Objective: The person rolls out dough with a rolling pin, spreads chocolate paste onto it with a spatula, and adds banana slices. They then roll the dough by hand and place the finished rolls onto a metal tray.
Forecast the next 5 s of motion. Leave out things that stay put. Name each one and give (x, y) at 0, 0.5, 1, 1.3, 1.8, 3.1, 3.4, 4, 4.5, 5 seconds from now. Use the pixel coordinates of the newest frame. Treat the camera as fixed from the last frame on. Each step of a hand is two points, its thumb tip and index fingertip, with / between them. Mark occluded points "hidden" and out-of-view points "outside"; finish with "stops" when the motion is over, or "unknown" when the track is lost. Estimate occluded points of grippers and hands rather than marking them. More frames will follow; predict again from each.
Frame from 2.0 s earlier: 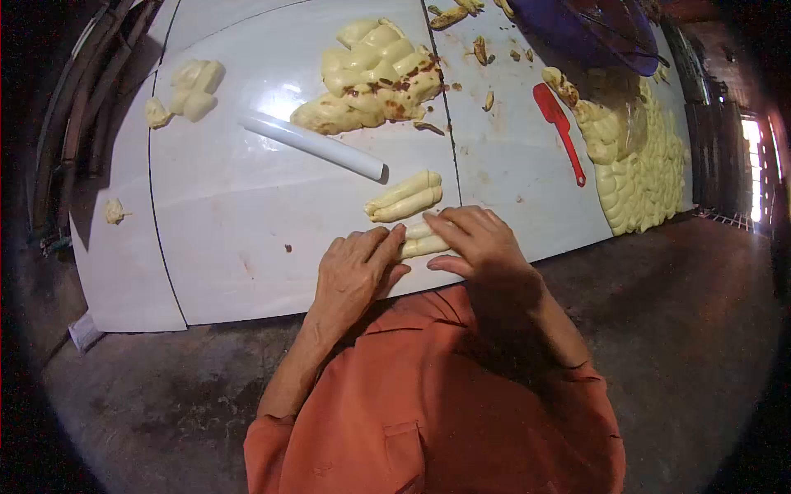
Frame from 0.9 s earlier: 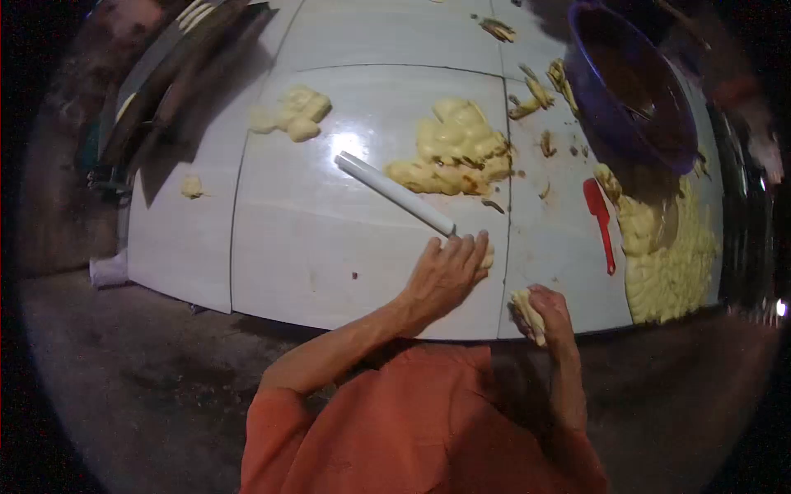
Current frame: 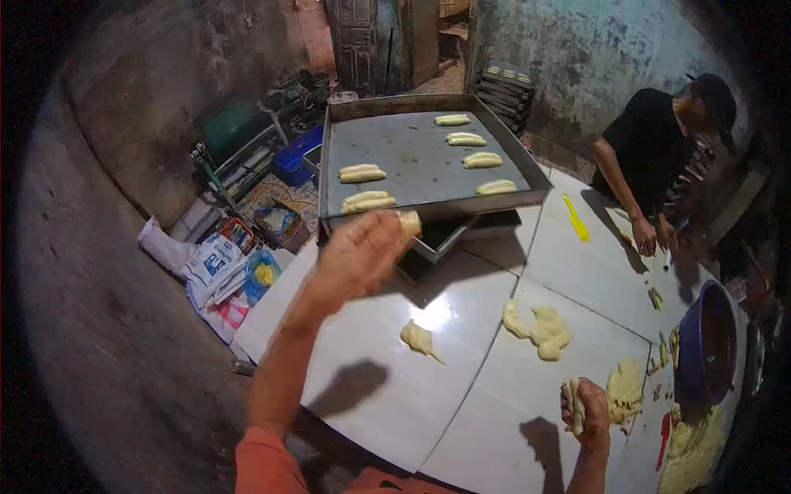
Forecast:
filled dough roll: (572, 405) (517, 343) (466, 187) (361, 98) (355, 130) hidden hidden (359, 131) stops
filled dough roll: (405, 225) (372, 145) (366, 149) stops
piece of yellow dough: (418, 337) (418, 337) (418, 337) (418, 337) (418, 337) (418, 337) (418, 337) (427, 342) (518, 421) (527, 434)
left hand: (399, 219)/(408, 223) (369, 163)/(374, 142) (349, 154)/(366, 132) (318, 142)/(322, 118) (249, 200)/(252, 185) (256, 356)/(249, 330) (325, 420)/(321, 396) (440, 344)/(431, 331) (518, 405)/(515, 412) (529, 434)/(527, 426)
right hand: (583, 379)/(571, 388) (520, 311)/(517, 327) (465, 180)/(468, 194) (364, 97)/(376, 98) (372, 132)/(370, 120) (351, 449)/(348, 412) (482, 461)/(503, 435) (537, 449)/(538, 440) (532, 421)/(527, 412) (537, 442)/(537, 425)

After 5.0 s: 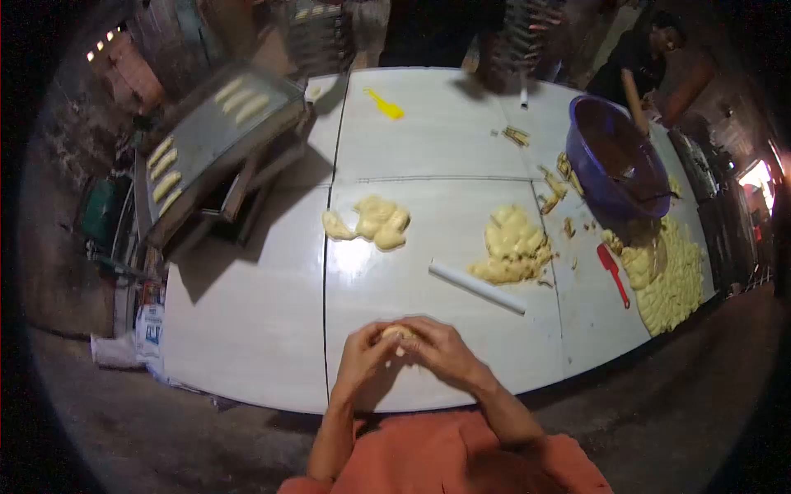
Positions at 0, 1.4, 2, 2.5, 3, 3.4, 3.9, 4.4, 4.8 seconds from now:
white rolling pin: (477, 287) (477, 287) (470, 283) (404, 340) (399, 316) (410, 353) (407, 369) (390, 322) (379, 293)
piece of yellow dough: (397, 333) (405, 349) (404, 351) (400, 343) stops
left hand: (397, 333)/(397, 325) (413, 388)/(398, 351) (420, 396)/(410, 363) (380, 337)/(364, 310) (381, 291)/(357, 257) (389, 346)/(373, 318) (397, 377)/(375, 353) (343, 281)/(323, 260) (333, 277)/(323, 253)
right hand: (402, 340)/(399, 321) (417, 386)/(416, 342) (484, 301)/(490, 283) (423, 326)/(422, 300) (417, 326)/(411, 301) (422, 356)/(414, 325) (429, 372)/(411, 350) (392, 273)/(396, 241) (407, 300)/(394, 281)

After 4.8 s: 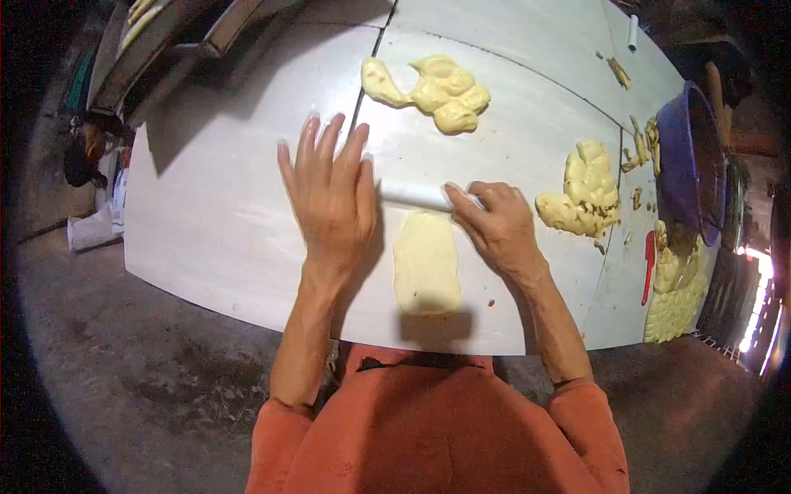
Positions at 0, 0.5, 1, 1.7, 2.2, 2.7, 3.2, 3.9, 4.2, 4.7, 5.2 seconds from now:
white rolling pin: (420, 195) (498, 184) (498, 184) (512, 183) (520, 181) (520, 181) (520, 181) (543, 174) (541, 165) (518, 133) (518, 133)
piece of yellow dough: (381, 83) (381, 83) (381, 83) (381, 83) (387, 81) (348, 163) (512, 303) (536, 297) stops
small brown banana slice: (599, 246) (599, 246) (599, 246) (599, 246) (599, 246) (599, 246) (599, 246) (599, 246) (600, 241) (624, 245) (642, 231)
left hand: (368, 163)/(361, 121) (433, 262)/(405, 206) (436, 345)/(417, 298) (421, 328)/(394, 276) (401, 93)/(379, 55) (351, 152)/(332, 106) (485, 299)/(470, 227) (534, 209)/(534, 158) (543, 207)/(546, 168) (568, 230)/(576, 186) (565, 234)/(564, 202)
right hand: (457, 216)/(449, 185) (424, 270)/(430, 206) (435, 350)/(438, 294) (518, 214)/(529, 182) (482, 177)/(494, 152) (366, 157)/(373, 128) (524, 296)/(518, 278) (607, 276)/(610, 263) (602, 248)/(606, 244) (636, 254)/(640, 245) (670, 266)/(669, 256)

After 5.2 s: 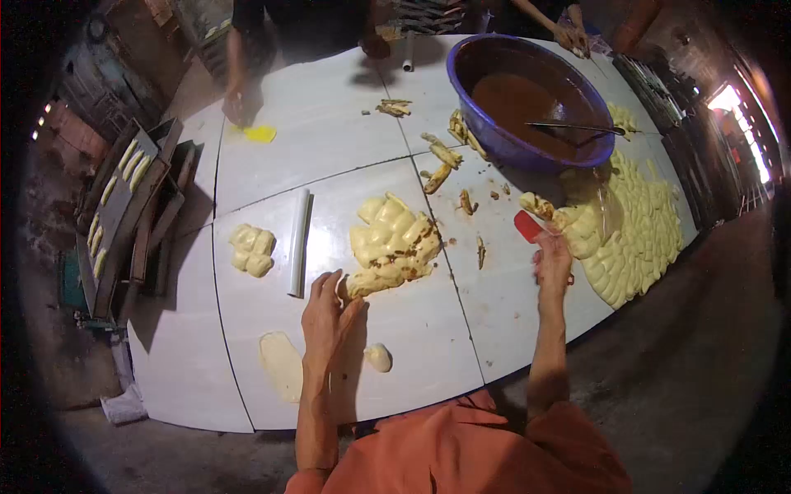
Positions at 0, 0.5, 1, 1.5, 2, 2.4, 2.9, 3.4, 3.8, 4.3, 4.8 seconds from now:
left hand: (360, 298)/(342, 275) (359, 349)/(345, 331) (376, 354)/(365, 339) (364, 378)/(353, 360) (395, 397)/(371, 367) (392, 394)/(380, 367) (385, 374)/(373, 355) (471, 355)/(466, 341) (465, 347)/(463, 332) stops
right hand: (543, 233)/(543, 221) (494, 221)/(497, 210) (384, 348)/(380, 329) (370, 391)/(356, 355) (391, 377)/(383, 343) (541, 260)/(554, 244) (548, 263)/(555, 254) (554, 210)/(558, 194) (546, 206)/(547, 198) (546, 220)/(547, 203) (573, 197)/(570, 193)

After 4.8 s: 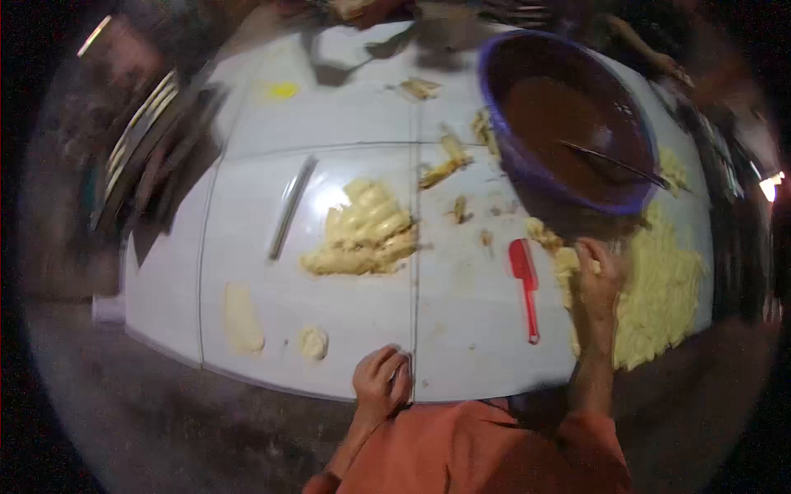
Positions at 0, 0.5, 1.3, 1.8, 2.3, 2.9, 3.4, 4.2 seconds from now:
white rolling pin: (292, 207) (292, 207) (292, 207) (292, 207) (292, 207) (289, 210) (305, 338) (302, 294)
left hand: (403, 361)/(400, 348) (336, 375)/(322, 358) (321, 373)/(304, 332) (320, 274)/(307, 248) (296, 275)/(289, 251) (260, 277)/(249, 261) (268, 357)/(250, 340) (278, 257)/(256, 227)
right hand: (578, 243)/(577, 237) (347, 369)/(338, 342) (319, 370)/(323, 333) (337, 266)/(339, 243) (318, 274)/(319, 251) (255, 243)/(282, 206) (315, 344)/(307, 321) (284, 294)/(279, 259)

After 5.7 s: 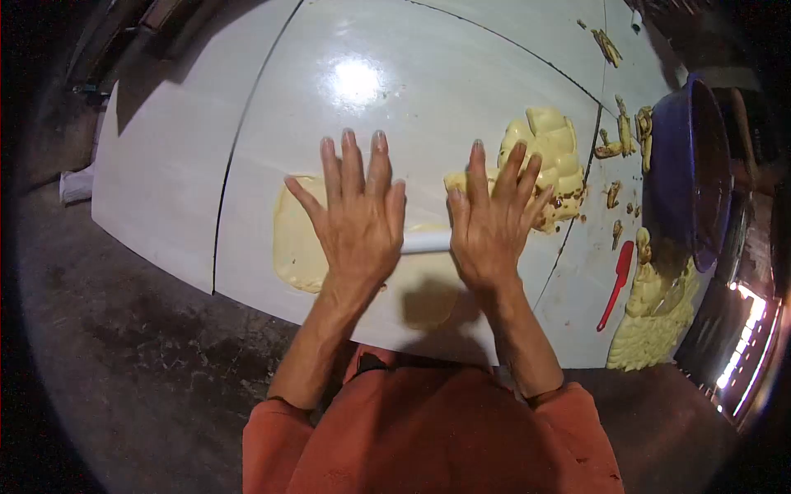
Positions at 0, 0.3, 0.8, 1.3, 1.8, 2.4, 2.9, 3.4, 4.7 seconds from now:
white rolling pin: (425, 242) (411, 206) (514, 220) (516, 231) (516, 231) (588, 209) (605, 203) stops
piece of yellow dough: (428, 279) (428, 279) (433, 277) (428, 282) (454, 314) stops
chocolate-flecked piece of dough: hidden hidden hidden hidden hidden (498, 203) (476, 230) (490, 252) (517, 285)
left hand: (396, 181)/(374, 133) (394, 116)/(382, 71) (434, 266)/(423, 215) (432, 342)/(415, 291) (424, 358)/(413, 312) (498, 215)/(493, 155) (489, 240)/(463, 226) (519, 203)/(482, 217) (498, 336)/(512, 297)
right hand: (452, 190)/(472, 145) (429, 221)/(431, 176) (488, 258)/(511, 222) (425, 363)/(426, 302) (481, 303)/(504, 275) (573, 236)/(590, 214) (495, 218)/(466, 224) (502, 220)/(483, 241) (492, 342)/(512, 279)

